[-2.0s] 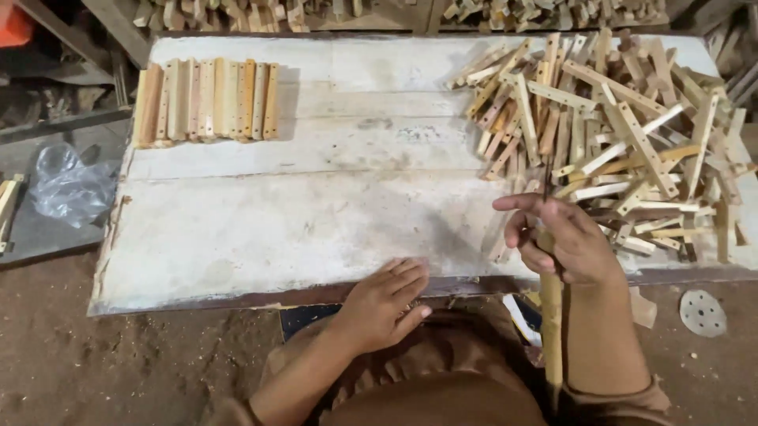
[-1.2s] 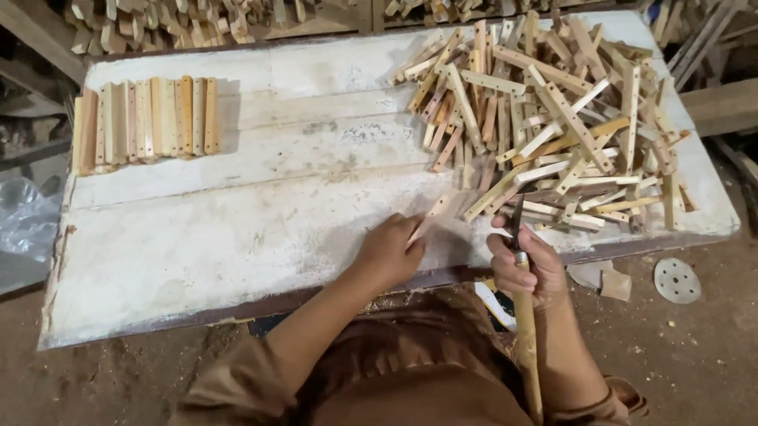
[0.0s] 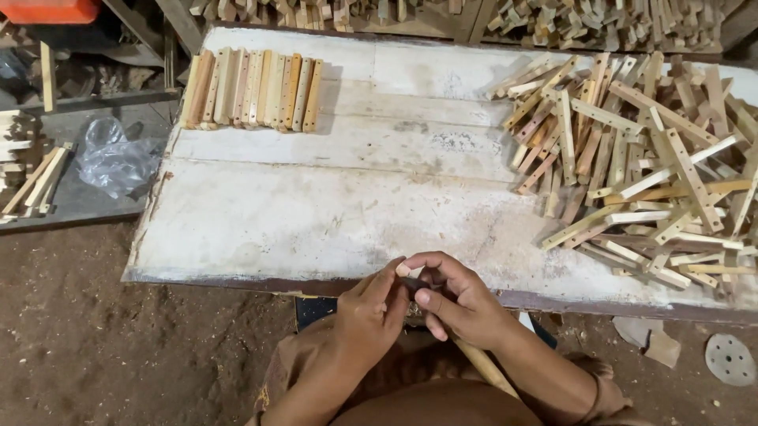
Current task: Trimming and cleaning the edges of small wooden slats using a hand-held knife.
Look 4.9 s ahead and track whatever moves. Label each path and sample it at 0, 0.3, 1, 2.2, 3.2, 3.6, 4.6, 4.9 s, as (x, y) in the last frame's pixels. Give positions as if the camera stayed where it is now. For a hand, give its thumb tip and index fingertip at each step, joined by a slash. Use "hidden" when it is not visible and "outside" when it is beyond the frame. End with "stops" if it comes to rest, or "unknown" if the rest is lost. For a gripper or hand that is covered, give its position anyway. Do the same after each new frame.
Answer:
pale pink wooden slat: (407, 272) (405, 272) (396, 277) (391, 287) (395, 286) (392, 295) (396, 292) (397, 290)
left hand: (401, 288)/(403, 259) (401, 288)/(400, 259) (398, 284)/(408, 276) (395, 292)/(394, 293) (396, 293)/(407, 295) (391, 297)/(403, 291) (397, 299)/(397, 303) (400, 294)/(401, 299)
right hand: (419, 290)/(402, 270) (420, 290)/(402, 271) (425, 293)/(402, 265) (412, 303)/(391, 285) (414, 304)/(396, 284) (448, 282)/(434, 257) (418, 311)/(399, 291) (421, 307)/(401, 286)

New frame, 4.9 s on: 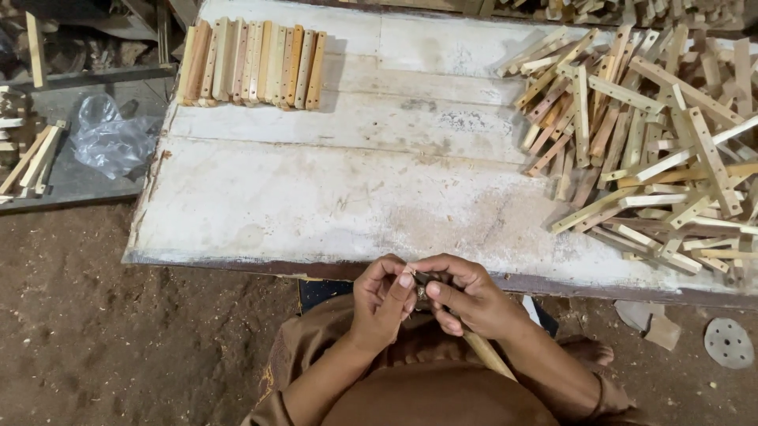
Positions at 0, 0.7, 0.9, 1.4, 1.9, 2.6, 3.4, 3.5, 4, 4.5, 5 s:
knife with long wooden handle: (473, 340) (490, 325) (493, 317) (481, 319) (477, 333) (476, 331) (470, 334) (468, 335) (469, 326) (471, 329) (468, 334)
pale pink wooden slat: (407, 272) (396, 274) (407, 265) (421, 312) (423, 253) (422, 257) (412, 260) (410, 262) (407, 273) (402, 257) (406, 263)
left hand: (409, 276)/(409, 282) (359, 267)/(363, 253) (365, 261)/(372, 250) (444, 296)/(440, 261) (416, 268)/(415, 243) (418, 273)/(413, 247) (413, 264)/(411, 266) (411, 265)/(408, 268) (411, 274)/(408, 278) (400, 260)/(414, 268) (410, 265)/(417, 277)
right hand: (430, 289)/(410, 268) (450, 273)/(434, 249) (455, 267)/(447, 253) (432, 264)/(429, 235) (432, 275)/(419, 247) (432, 274)/(416, 253) (430, 281)/(416, 253) (425, 280)/(411, 255) (432, 269)/(415, 255) (432, 275)/(414, 249) (427, 281)/(411, 261)

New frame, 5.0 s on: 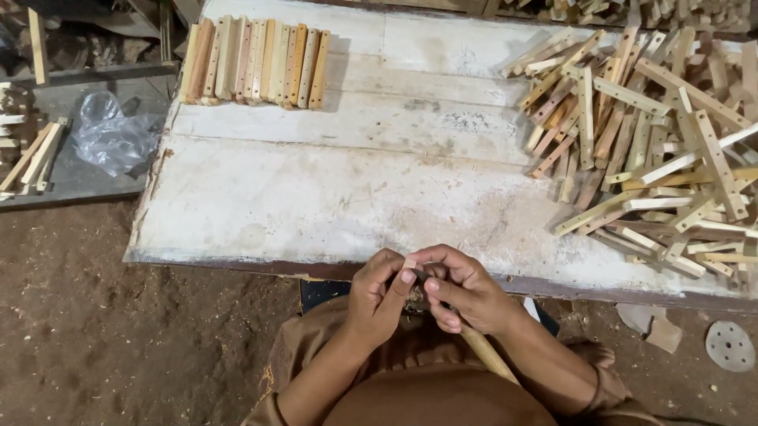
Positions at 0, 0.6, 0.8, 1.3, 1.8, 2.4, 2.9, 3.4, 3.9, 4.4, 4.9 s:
knife with long wooden handle: (470, 336) (475, 335) (472, 335) (471, 335) (518, 314) (442, 240) (341, 131) (302, 114) (403, 157) (598, 293) (592, 332)
pale pink wooden slat: (409, 264) (413, 263) (411, 262) (410, 265) (390, 303) (374, 197) (270, 68) (222, 49) (229, 55) stops
orange-brown wooden slat: (553, 156) (553, 156) (553, 156) (553, 156) (553, 156) (553, 156) (553, 156) (553, 156) (553, 156) (553, 156) (554, 114)
left hand: (412, 266)/(419, 278) (407, 266)/(414, 269) (404, 267)/(410, 270) (404, 268)/(410, 273) (388, 266)/(399, 266) (375, 242)/(375, 222) (270, 124)/(271, 123) (236, 94)/(228, 100) unknown
right hand: (429, 282)/(413, 262) (439, 281)/(421, 253) (433, 283)/(419, 257) (429, 283)/(415, 260) (498, 245)/(472, 217) (381, 180)/(387, 180) (275, 54)/(288, 57) (236, 53)/(244, 53) (323, 88)/(327, 95) (577, 232)/(547, 215) (612, 261)/(556, 250)

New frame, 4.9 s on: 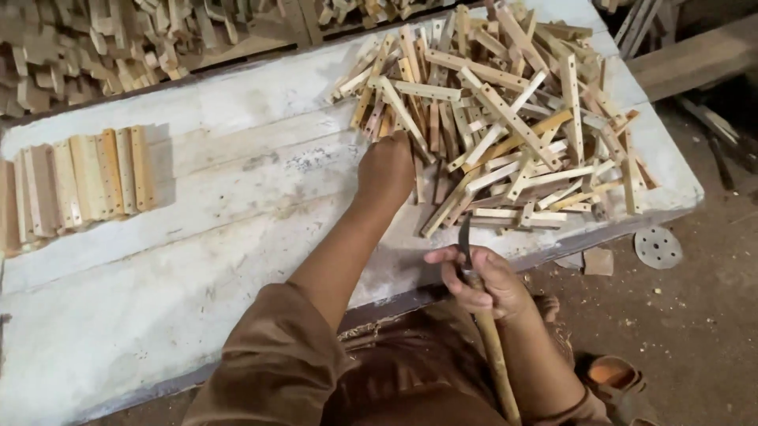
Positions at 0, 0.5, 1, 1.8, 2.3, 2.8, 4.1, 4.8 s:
knife with long wooden handle: (486, 322) (454, 316) (366, 371) (353, 386) (360, 380) (348, 385) (357, 381) (348, 386)
orange-brown wooden slat: (386, 124) (381, 281) (284, 312) (280, 317) (267, 320) (273, 317) (285, 314) (287, 320)
left hand: (407, 157)/(401, 157) (371, 308)/(376, 288) (284, 326)/(281, 307) (277, 332)/(259, 316) (274, 338)/(253, 322) (274, 334)/(256, 318) (284, 323)/(277, 326) (288, 328)/(279, 329)
right hand: (480, 246)/(433, 252) (419, 250)/(399, 230) (315, 326)/(290, 295) (296, 339)/(279, 312) (304, 332)/(285, 310) (294, 340)/(275, 316) (305, 330)/(281, 312) (298, 343)/(275, 324)

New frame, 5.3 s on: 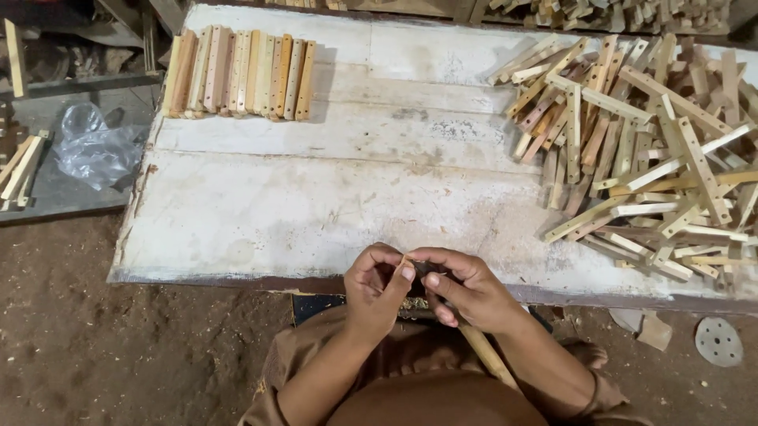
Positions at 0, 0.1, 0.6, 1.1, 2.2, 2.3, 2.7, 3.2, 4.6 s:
orange-brown wooden slat: (404, 263) (406, 260) (401, 259) (406, 267) (404, 265) (402, 264) (405, 269) (380, 290) (420, 257)
left hand: (411, 266)/(401, 265) (410, 265)/(401, 264) (390, 260)/(409, 263) (405, 264)/(406, 273) (400, 261)/(414, 274) (401, 263)/(413, 277) (406, 270)/(410, 286) (334, 245)/(365, 279) (419, 277)/(414, 251)
right hand: (435, 278)/(415, 257) (436, 277)/(415, 256) (445, 274)/(427, 242) (428, 288)/(408, 261) (429, 285)/(407, 256) (426, 285)/(405, 259) (429, 286)/(409, 265) (438, 275)/(425, 244) (437, 283)/(421, 255)

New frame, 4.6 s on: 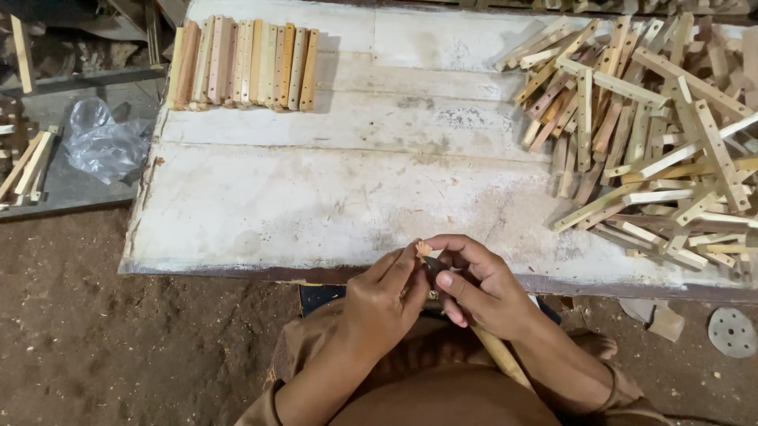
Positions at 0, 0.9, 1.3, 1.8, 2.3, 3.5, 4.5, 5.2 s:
orange-brown wooden slat: (423, 250) (426, 260) (416, 257) (413, 259) (422, 260) (413, 266) (413, 262) (408, 266)
left hand: (422, 269)/(416, 244) (423, 273)/(422, 251) (416, 262)/(421, 274) (415, 263)/(419, 274) (421, 263)/(424, 273) (415, 270)/(412, 272) (414, 268)/(412, 275) (410, 269)/(414, 283)
right hand: (440, 276)/(424, 248) (447, 266)/(429, 245) (439, 280)/(417, 252) (436, 278)/(417, 257) (440, 281)/(420, 257) (437, 288)/(418, 259) (439, 277)/(420, 261) (429, 288)/(410, 259)

